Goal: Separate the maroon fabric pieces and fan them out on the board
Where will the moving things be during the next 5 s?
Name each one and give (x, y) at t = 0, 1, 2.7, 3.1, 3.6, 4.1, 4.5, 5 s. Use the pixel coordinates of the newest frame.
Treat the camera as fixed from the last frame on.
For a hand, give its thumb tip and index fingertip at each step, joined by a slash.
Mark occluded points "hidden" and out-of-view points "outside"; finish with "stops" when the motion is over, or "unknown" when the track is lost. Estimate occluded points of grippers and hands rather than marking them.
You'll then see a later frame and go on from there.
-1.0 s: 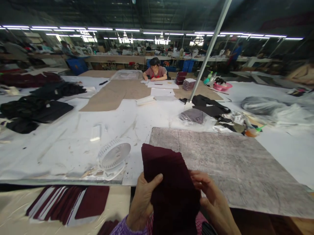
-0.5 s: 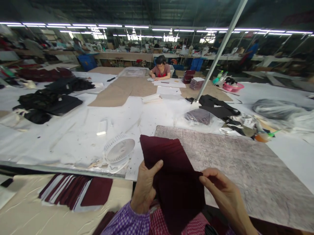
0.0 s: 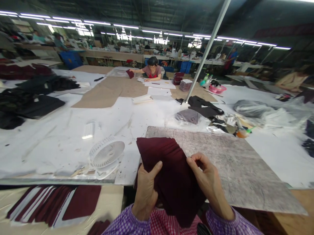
stack of maroon fabric pieces: (169, 175) (158, 167) (107, 196) (109, 194) (119, 189) (158, 181) (168, 188) (163, 184)
small batch of maroon fabric pieces: hidden hidden (181, 182) (181, 183) (182, 181) (190, 189) stops
left hand: (161, 161)/(150, 146) (151, 158)/(144, 148) (109, 212)/(108, 193) (111, 210)/(109, 192) (119, 203)/(119, 186) (154, 171)/(145, 157) (165, 182)/(162, 166) (159, 178)/(157, 164)
right hand: (189, 158)/(191, 164) (179, 157)/(179, 153) (175, 171)/(175, 168) (174, 170)/(174, 166) (175, 176)/(173, 169) (181, 168)/(178, 160) (174, 180)/(174, 162) (173, 180)/(170, 163)

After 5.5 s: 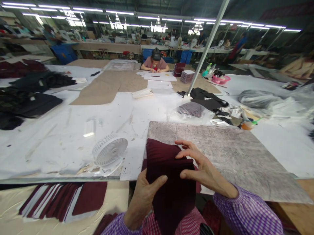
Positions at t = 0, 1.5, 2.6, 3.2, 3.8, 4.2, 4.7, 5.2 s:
stack of maroon fabric pieces: (171, 183) (137, 175) (180, 202) (187, 196) hidden hidden hidden hidden
small batch of maroon fabric pieces: hidden (201, 182) (192, 178) (193, 178) (195, 176) (196, 176) (194, 175) (191, 165)
left hand: (167, 176)/(165, 161) (132, 172)/(131, 164) (173, 198)/(185, 191) (179, 193)/(190, 182) (179, 191)/(190, 180) (178, 191)/(190, 180) (182, 189)/(189, 177) (168, 184)/(177, 175)
right hand: (178, 175)/(177, 160) (196, 169)/(198, 172) (189, 169)/(189, 166) (189, 168)/(189, 166) (192, 167)/(188, 164) (194, 172)/(195, 162) (193, 186)/(188, 173) (189, 169)/(185, 161)

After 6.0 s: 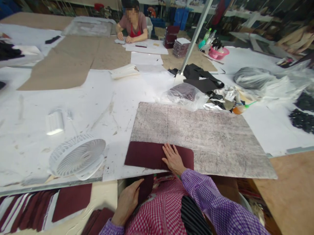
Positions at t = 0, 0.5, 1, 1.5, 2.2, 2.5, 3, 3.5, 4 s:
stack of maroon fabric pieces: (145, 188) (156, 190) (158, 196) (159, 197) hidden hidden hidden hidden hidden
left hand: (137, 187)/(144, 180) (147, 190)/(157, 186) (150, 195)/(158, 190) (150, 196)/(159, 190) (162, 181)/(172, 173) (161, 182)/(172, 171) (162, 181)/(172, 169) (163, 178)/(173, 166) (161, 180)/(172, 170)
right hand: (163, 157)/(162, 146) (187, 157)/(181, 154) (177, 162)/(171, 158) (175, 161)/(171, 156) (175, 150)/(175, 146) (175, 149)/(175, 147) (174, 147)/(175, 145) (176, 153)/(173, 148) (193, 164)/(193, 156)

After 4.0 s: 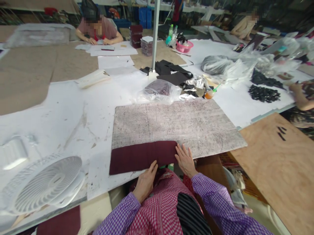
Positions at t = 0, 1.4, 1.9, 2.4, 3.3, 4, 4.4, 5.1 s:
stack of maroon fabric pieces: hidden (130, 192) (111, 194) (112, 182) (142, 193) (144, 194) (135, 182) (139, 195)
left hand: (149, 178)/(158, 166) (122, 184)/(125, 177) (98, 195)/(98, 187) (94, 182)/(93, 162) (131, 190)/(126, 175) (117, 178)/(128, 156) (114, 169)/(125, 143) (124, 185)/(134, 147)
right hand: (177, 154)/(175, 146) (158, 158)/(157, 147) (143, 161)/(142, 149) (128, 165)/(121, 155) (137, 174)/(142, 173) (139, 176)/(141, 162) (161, 165)/(169, 126) (158, 185)/(157, 177)

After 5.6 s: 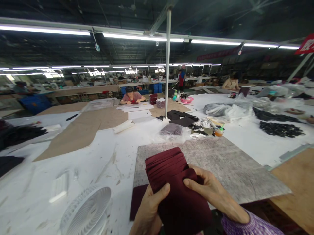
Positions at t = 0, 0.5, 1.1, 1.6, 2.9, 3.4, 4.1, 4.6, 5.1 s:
stack of maroon fabric pieces: (176, 189) (180, 194) (182, 194) (183, 192) (180, 190) (181, 190) (181, 191) stops
left hand: (171, 183)/(173, 170) (175, 188)/(176, 174) (178, 187)/(176, 169) (162, 171)/(180, 168) (156, 171)/(174, 166) (155, 173)/(171, 166) (176, 190)/(175, 173) (178, 193)/(177, 173) (178, 190)/(177, 171)
right hand: (184, 179)/(185, 182) (191, 182)/(188, 178) (190, 178)/(189, 179) (190, 177)/(189, 178) (186, 176)/(181, 174) (186, 176)/(180, 173) (186, 174)/(182, 162) (185, 177)/(182, 167) (184, 180)/(180, 171)

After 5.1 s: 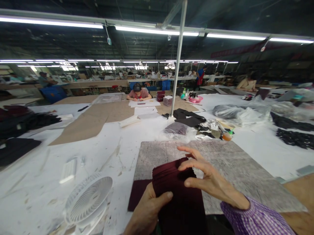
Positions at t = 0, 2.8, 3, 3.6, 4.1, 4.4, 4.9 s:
stack of maroon fabric pieces: (179, 195) (193, 233) (192, 233) (177, 228) hidden hidden hidden
left hand: (176, 191)/(177, 172) (190, 225)/(193, 225) (190, 225)/(192, 224) (177, 206)/(185, 195) (178, 208)/(186, 197) (173, 211)/(182, 196) (173, 212)/(183, 197)
right hand: (183, 182)/(181, 172) (186, 183)/(187, 182) (187, 186)/(187, 185) (186, 185)/(186, 182) (188, 184)/(183, 178) (189, 192)/(184, 191) (206, 189)/(203, 187)

